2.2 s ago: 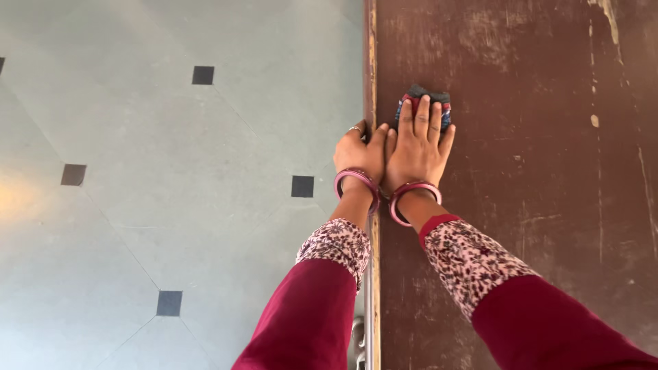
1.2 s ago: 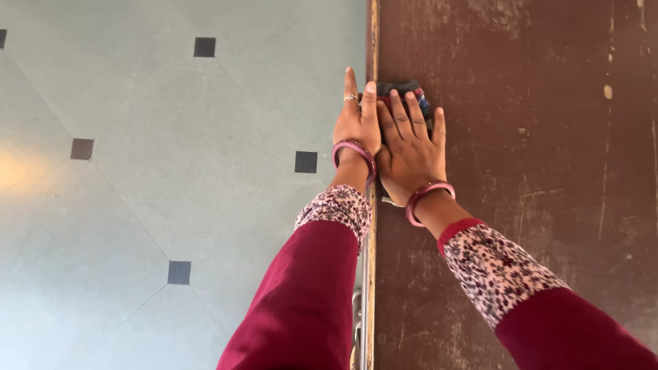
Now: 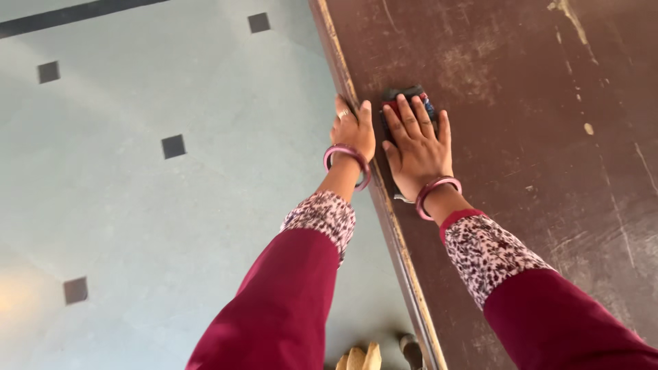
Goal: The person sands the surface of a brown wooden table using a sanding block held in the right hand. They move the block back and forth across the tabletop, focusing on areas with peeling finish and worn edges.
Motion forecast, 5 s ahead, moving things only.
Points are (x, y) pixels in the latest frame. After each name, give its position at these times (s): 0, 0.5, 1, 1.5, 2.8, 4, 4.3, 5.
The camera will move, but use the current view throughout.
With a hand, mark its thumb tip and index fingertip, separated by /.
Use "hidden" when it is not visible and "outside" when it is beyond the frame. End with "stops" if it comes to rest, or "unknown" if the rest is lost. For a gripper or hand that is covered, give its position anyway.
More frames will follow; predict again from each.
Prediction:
dark sanding block with red and blue patches: (407, 108) (405, 66) (350, 45) outside outside outside outside outside
left hand: (363, 105)/(332, 98) (370, 101)/(339, 96) (333, 16)/(322, 27) outside/(311, 3) outside outside outside outside
right hand: (385, 146)/(386, 107) (385, 107)/(388, 66) (343, 102)/(331, 62) (298, 21)/(300, 16) outside outside outside outside

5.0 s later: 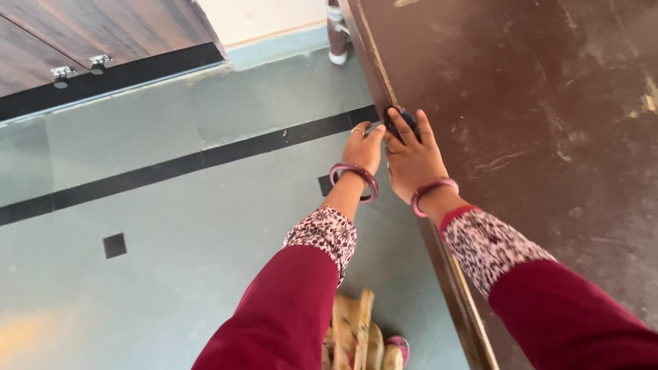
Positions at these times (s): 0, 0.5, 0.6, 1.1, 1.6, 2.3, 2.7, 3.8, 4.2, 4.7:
dark sanding block with red and blue patches: (402, 124) (376, 109) (375, 70) (420, 19) outside outside outside outside outside outside
left hand: (386, 127)/(374, 124) (348, 109)/(348, 115) (343, 102)/(344, 112) (370, 31)/(342, 36) outside outside outside outside outside outside
right hand: (398, 167)/(395, 147) (380, 142)/(380, 122) (373, 102)/(370, 79) (388, 38)/(413, 7) (370, 20)/outside (370, 11)/outside (371, 6)/outside outside outside outside

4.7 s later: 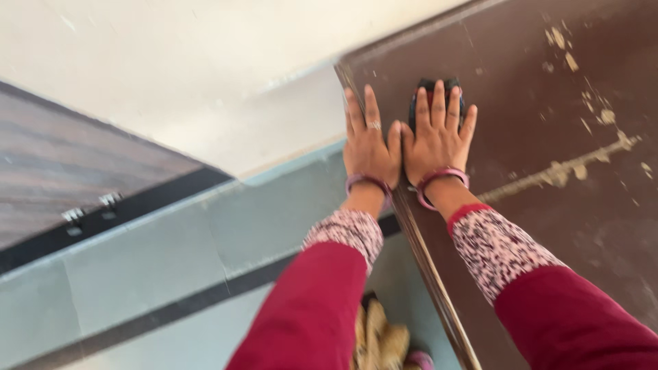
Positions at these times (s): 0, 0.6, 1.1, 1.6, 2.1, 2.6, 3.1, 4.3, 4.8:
dark sanding block with red and blue patches: (437, 103) (401, 107) (565, 257) (564, 316) outside outside outside outside outside
left hand: (398, 124)/(366, 87) (389, 128)/(367, 92) (482, 222)/(489, 173) (482, 222)/(490, 177) outside/(596, 366) outside/(592, 368) outside outside outside
right hand: (403, 127)/(427, 88) (381, 134)/(383, 97) (517, 248)/(566, 233) (506, 314)/(551, 294) outside outside outside outside outside

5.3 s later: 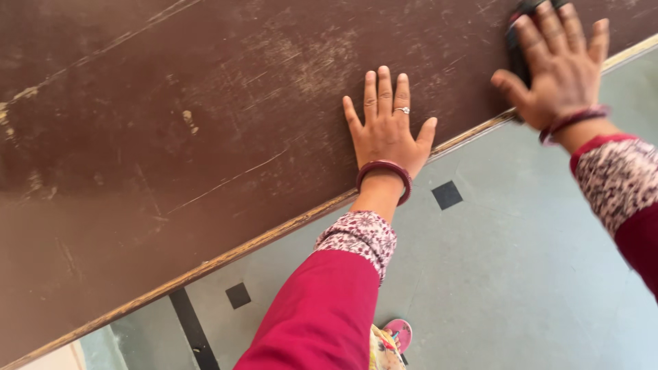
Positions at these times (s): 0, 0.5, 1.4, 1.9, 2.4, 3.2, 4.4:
dark sanding block with red and blue patches: (540, 31) outside outside outside outside outside outside
left hand: (434, 119)/(404, 74) (513, 61)/(476, 8) (548, 20)/outside outside outside outside outside
right hand: (497, 72)/(525, 16) (526, 25)/outside outside outside outside outside outside

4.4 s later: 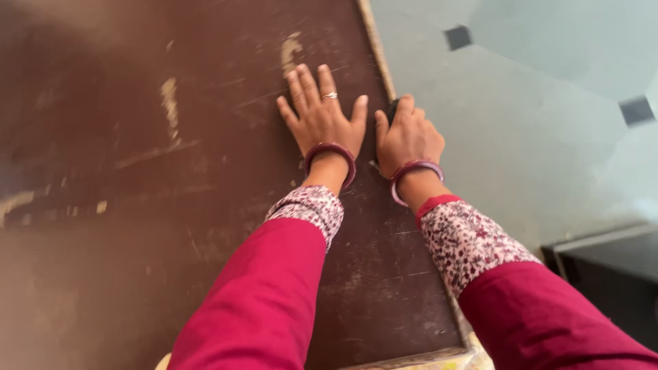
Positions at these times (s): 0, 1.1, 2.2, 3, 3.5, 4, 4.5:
dark sanding block with red and blue patches: (399, 112) (336, 5) outside outside outside outside outside
left hand: (364, 94)/(320, 61) (348, 84)/(315, 49) (280, 17)/(216, 2) outside/(235, 14) (373, 11)/(317, 27) (351, 34)/(315, 60) (360, 34)/(317, 54)
right hand: (380, 111)/(406, 100) (333, 57)/(313, 14) (239, 0)/outside (268, 5)/outside (321, 7)/outside outside outside

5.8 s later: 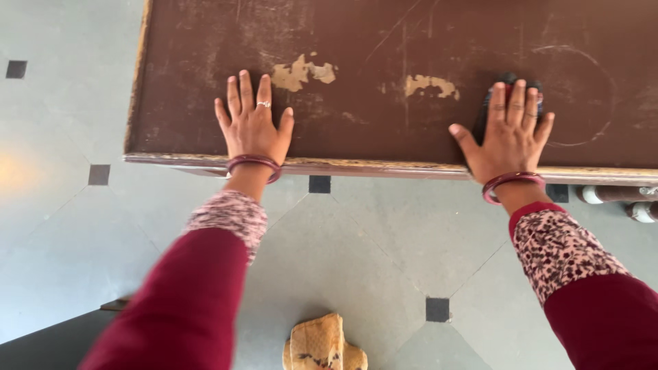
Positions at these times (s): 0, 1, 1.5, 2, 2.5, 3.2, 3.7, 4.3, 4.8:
dark sanding block with red and blue patches: (513, 102) (423, 99) (525, 117) (585, 120) outside outside outside outside outside
left hand: (290, 107)/(264, 70) (273, 110)/(267, 87) (375, 124)/(335, 93) (467, 142)/(447, 99) (515, 140)/(472, 102) outside/(623, 105) outside/(635, 98) outside outside
right hand: (452, 128)/(502, 83) (382, 125)/(409, 89) (472, 123)/(514, 89) (538, 150)/(566, 111) outside outside outside outside outside

